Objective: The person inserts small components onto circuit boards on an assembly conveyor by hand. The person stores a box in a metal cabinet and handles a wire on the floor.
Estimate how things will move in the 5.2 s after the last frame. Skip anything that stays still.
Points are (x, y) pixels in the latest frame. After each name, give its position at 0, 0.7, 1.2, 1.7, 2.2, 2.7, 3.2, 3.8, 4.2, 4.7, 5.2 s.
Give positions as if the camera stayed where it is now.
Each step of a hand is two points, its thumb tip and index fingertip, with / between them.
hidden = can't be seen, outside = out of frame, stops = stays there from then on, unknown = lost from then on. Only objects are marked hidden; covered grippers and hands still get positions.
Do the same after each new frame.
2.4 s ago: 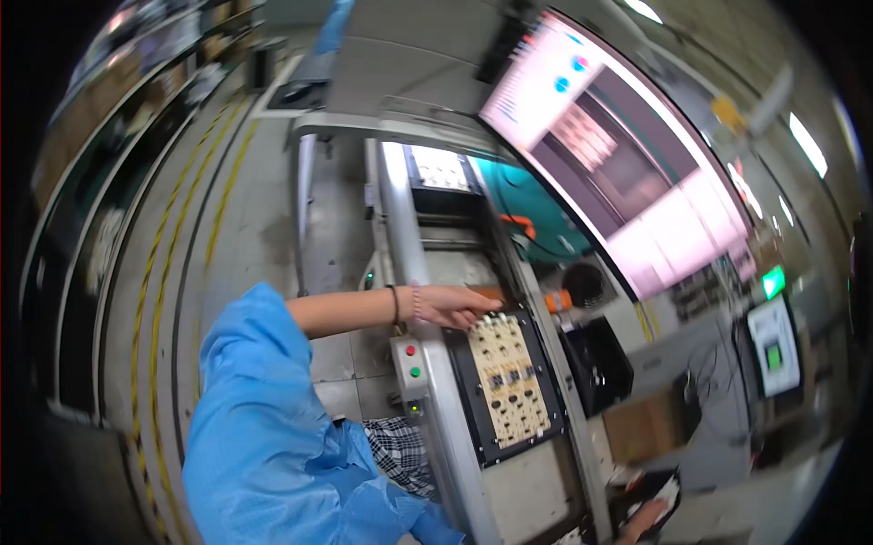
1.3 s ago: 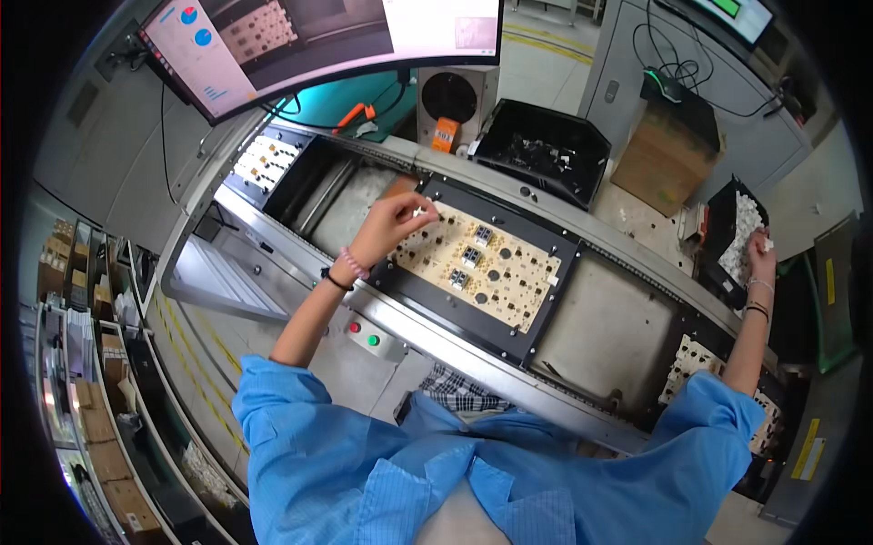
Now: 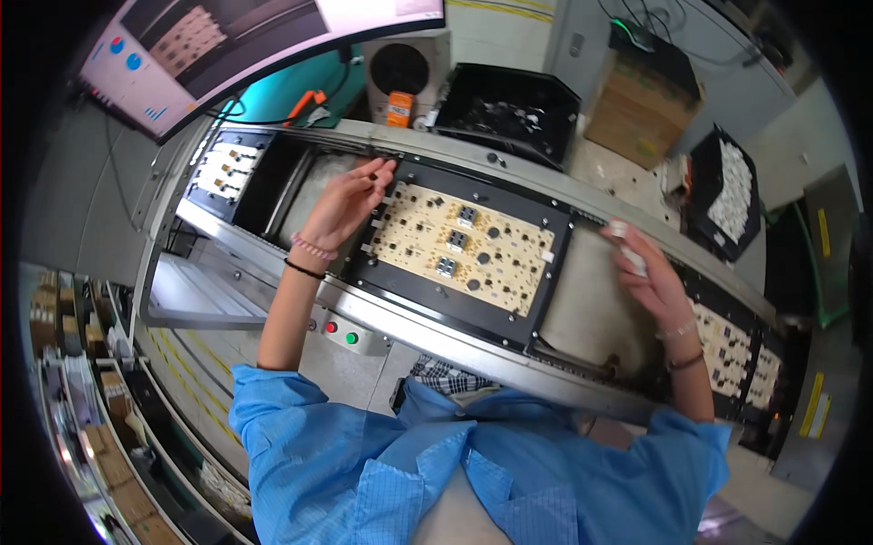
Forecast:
handful of small white connectors: (629, 252) (540, 281) (539, 283) (566, 273) (590, 264) (613, 256) (614, 257) (611, 251) (610, 248) (590, 245) (530, 312)
small black components: hidden (370, 190) (396, 198) (436, 203) (433, 213) hidden hidden hidden hidden hidden (361, 234)
left hand: (371, 178)/(384, 161) (364, 193)/(370, 197) (390, 203)/(400, 195) (426, 223)/(431, 212) (423, 228)/(429, 219) (437, 208)/(438, 196) (433, 208)/(436, 201) (426, 212)/(432, 204) (427, 206)/(434, 200) (385, 202)/(400, 186) (358, 232)/(364, 216)
right hand: (633, 236)/(613, 223) (541, 291)/(548, 281) (540, 287)/(544, 277) (594, 253)/(584, 254) (589, 253)/(579, 253) (618, 241)/(604, 234) (616, 241)/(606, 232) (616, 244)/(603, 229) (617, 237)/(607, 220) (605, 245)/(592, 236) (534, 321)/(539, 312)

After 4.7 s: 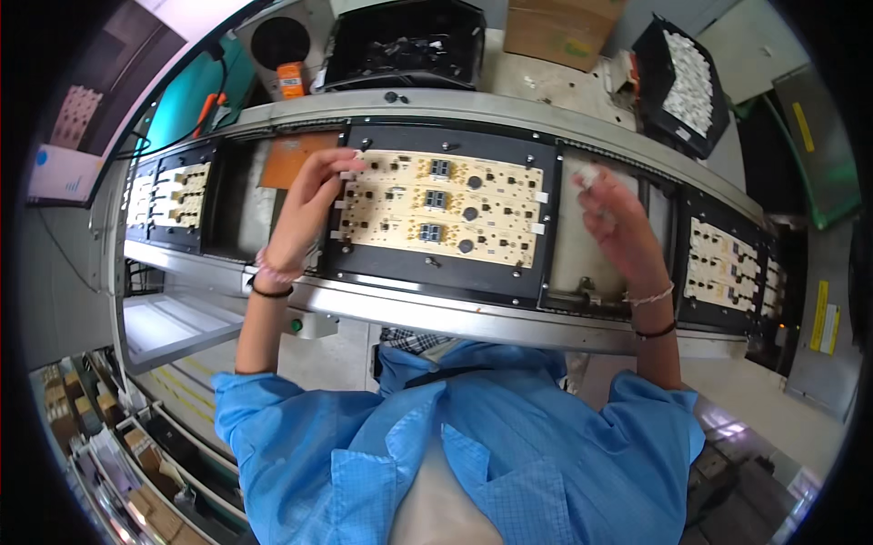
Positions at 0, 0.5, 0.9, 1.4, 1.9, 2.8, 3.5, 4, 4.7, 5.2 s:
handful of small white connectors: (588, 178) (534, 262) hidden hidden hidden hidden hidden hidden (556, 225) (602, 438)
left hand: (341, 177)/(354, 154) (320, 219)/(322, 199) (353, 238)/(362, 230) (389, 220)/(400, 189) (383, 194)/(397, 168) (350, 236)/(345, 186) (346, 279)/(340, 227) (441, 287)/(432, 232) (369, 247)/(350, 196) (400, 244)/(387, 197)
right hand: (606, 177)/(589, 168) (539, 270)/(543, 260) (535, 266)/(542, 261) (546, 263)/(548, 257) (573, 235)/(563, 216) (550, 238)/(547, 208) (538, 289)/(536, 261) (448, 227)/(440, 195) (548, 193)/(516, 190) (617, 430)/(617, 428)

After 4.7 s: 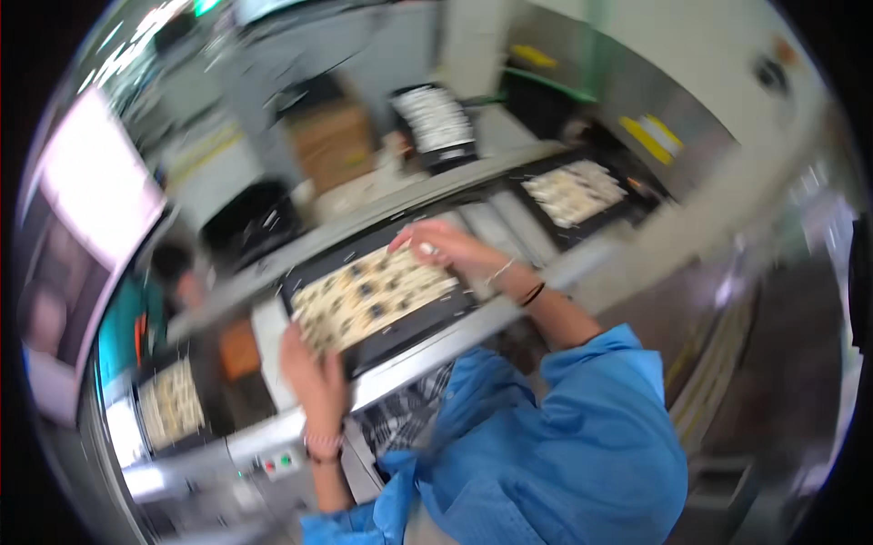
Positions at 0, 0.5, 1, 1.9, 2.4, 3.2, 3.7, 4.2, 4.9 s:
cream circuit board panel on black carrier: (371, 293) (371, 293) (371, 293) (398, 307) (397, 308) (421, 294) stops
cream circuit board panel on black carrier: (170, 403) (170, 403) (170, 403) (170, 403) (170, 403) (187, 427) (210, 414) (266, 382) (266, 382)
handful of small white connectors: (428, 251) (609, 365) (589, 323) (450, 351) (400, 419) (400, 417) (395, 419) hidden hidden
left hand: (335, 354)/(302, 324) (353, 329)/(326, 306) (420, 356)/(447, 327) (370, 375)/(342, 353) (371, 375)/(351, 351) (251, 421)/(244, 419) (287, 426)/(289, 412) (264, 295)/(266, 283) (237, 253)/(235, 257)
right hand: (410, 237)/(394, 252) (612, 351)/(610, 349) (593, 323)/(581, 325) (450, 344)/(434, 349) (395, 426)/(390, 422) (390, 422)/(379, 421) (386, 424)/(376, 424) (392, 419)/(373, 417) (382, 417)/(363, 411)

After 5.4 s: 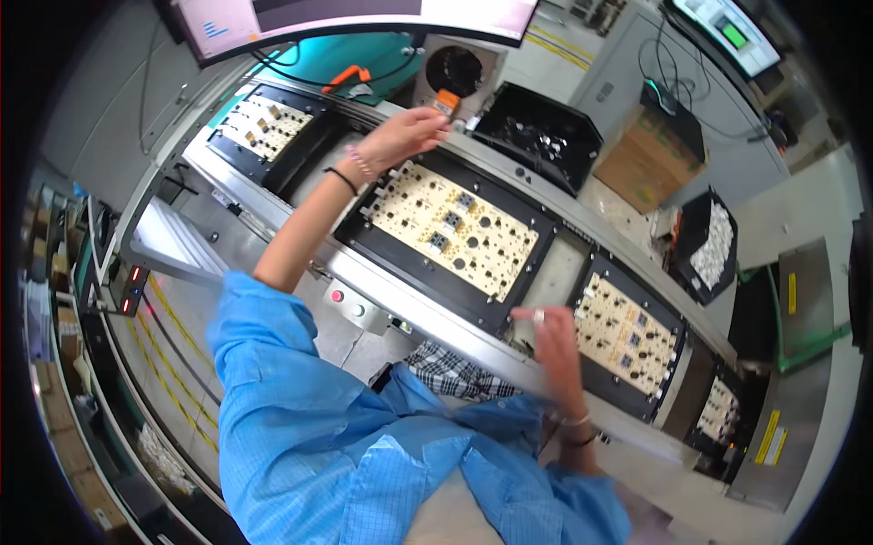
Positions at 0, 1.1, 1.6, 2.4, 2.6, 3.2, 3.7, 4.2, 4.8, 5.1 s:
handful of small white connectors: (537, 316) hidden (617, 270) (618, 236) (611, 233) (594, 227) (578, 221) (569, 235) (564, 258) (577, 271)
left hand: (444, 119)/(449, 124) (385, 124)/(396, 122) (442, 179)/(442, 175) (423, 138)/(430, 138) (354, 148)/(364, 140) (352, 164)/(360, 166) (345, 163)/(346, 162) (354, 170)/(358, 166) (339, 179)/(342, 177) (354, 184)/(355, 181)
right hand: (537, 327)/(534, 314) (533, 254)/(541, 251) (622, 250)/(614, 234) (628, 240)/(619, 226) (623, 246)/(610, 244) (580, 234)/(570, 214) (588, 224)/(570, 208) (582, 235)/(567, 224) (569, 262)/(568, 255) (584, 280)/(589, 272)

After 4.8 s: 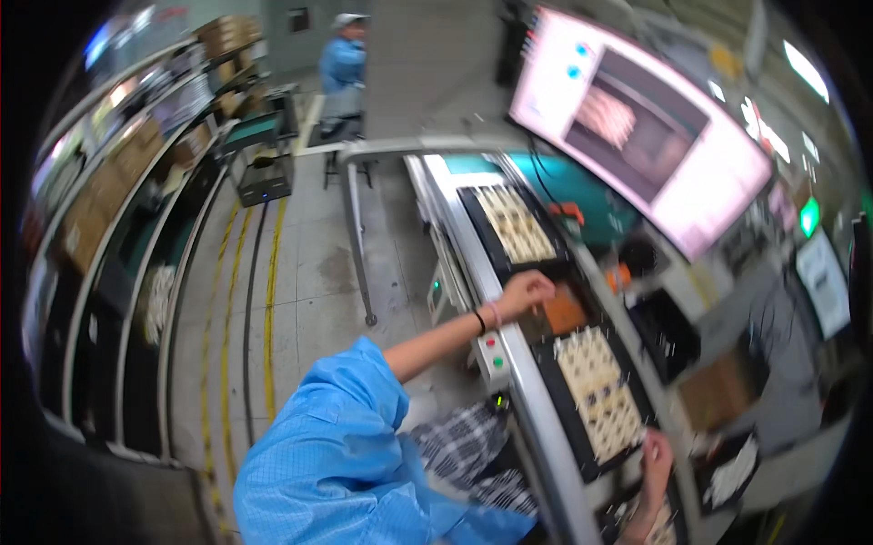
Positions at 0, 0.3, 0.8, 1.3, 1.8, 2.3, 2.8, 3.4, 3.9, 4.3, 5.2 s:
handful of small white connectors: (642, 436) (649, 446) (633, 463) (636, 462) (634, 461) (633, 460) (659, 478) (660, 476) (660, 473) hidden hidden
left hand: (552, 292)/(552, 292) (559, 303)/(559, 301) (556, 310)/(556, 307) (558, 309)/(559, 306) (556, 305)/(556, 303) (555, 303)/(554, 299) (605, 367)/(611, 363) (613, 377)/(618, 375) (614, 380)/(617, 378) (624, 345)/(624, 344) (625, 321)/(621, 327)
right hand: (645, 440)/(646, 436) (650, 453)/(655, 450) (632, 467)/(639, 465) (634, 467)/(641, 466) (633, 464)/(638, 465) (632, 464)/(636, 464) (658, 463)/(654, 460) (659, 460)/(656, 458) (658, 458)/(655, 457) (691, 468)/(685, 452) (688, 463)/(689, 461)

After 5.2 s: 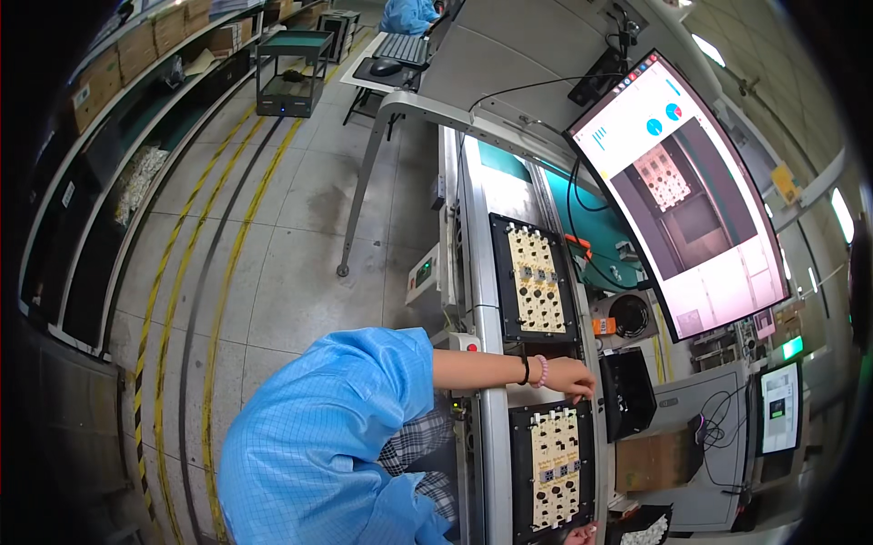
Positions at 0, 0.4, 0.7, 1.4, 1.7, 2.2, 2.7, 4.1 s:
left hand: (591, 394)/(584, 396) (590, 394)/(582, 397) (589, 396)/(582, 399) (592, 394)/(586, 397) (600, 346)/(610, 331) (603, 355)/(612, 347) (602, 361)/(610, 355) (601, 367)/(605, 371)
right hand: (594, 529)/(595, 527) (604, 529)/(596, 532) (605, 534)/(595, 536) (600, 534)/(598, 528) (597, 537)/(598, 529) (603, 540)/(606, 530) (612, 533)/(603, 534) (612, 527)/(597, 533)

